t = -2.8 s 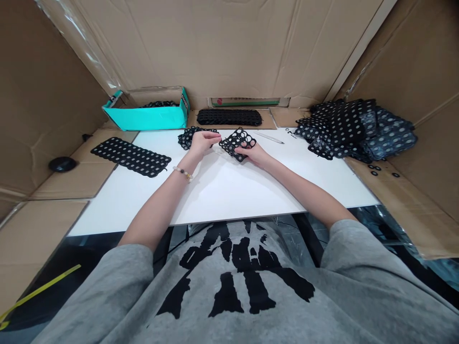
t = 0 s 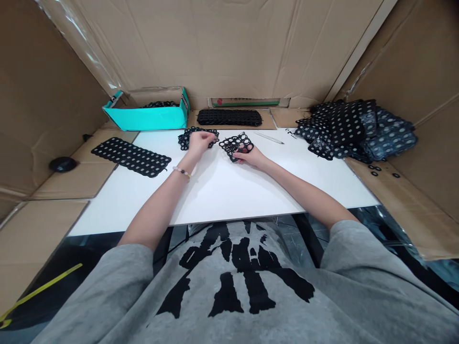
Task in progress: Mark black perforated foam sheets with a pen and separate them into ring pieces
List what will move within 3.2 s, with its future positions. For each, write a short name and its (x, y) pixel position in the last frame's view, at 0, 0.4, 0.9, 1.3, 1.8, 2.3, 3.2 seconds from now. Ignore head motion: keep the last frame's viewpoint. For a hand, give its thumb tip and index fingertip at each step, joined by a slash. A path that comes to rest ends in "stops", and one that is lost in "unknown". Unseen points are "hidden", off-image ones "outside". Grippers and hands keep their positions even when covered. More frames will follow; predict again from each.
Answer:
left hand: (215, 135)/(215, 138) (212, 135)/(212, 135) (233, 150)/(234, 149) (233, 148)/(235, 152) (234, 147)/(234, 149) (233, 144)/(232, 146) (234, 140)/(232, 143)

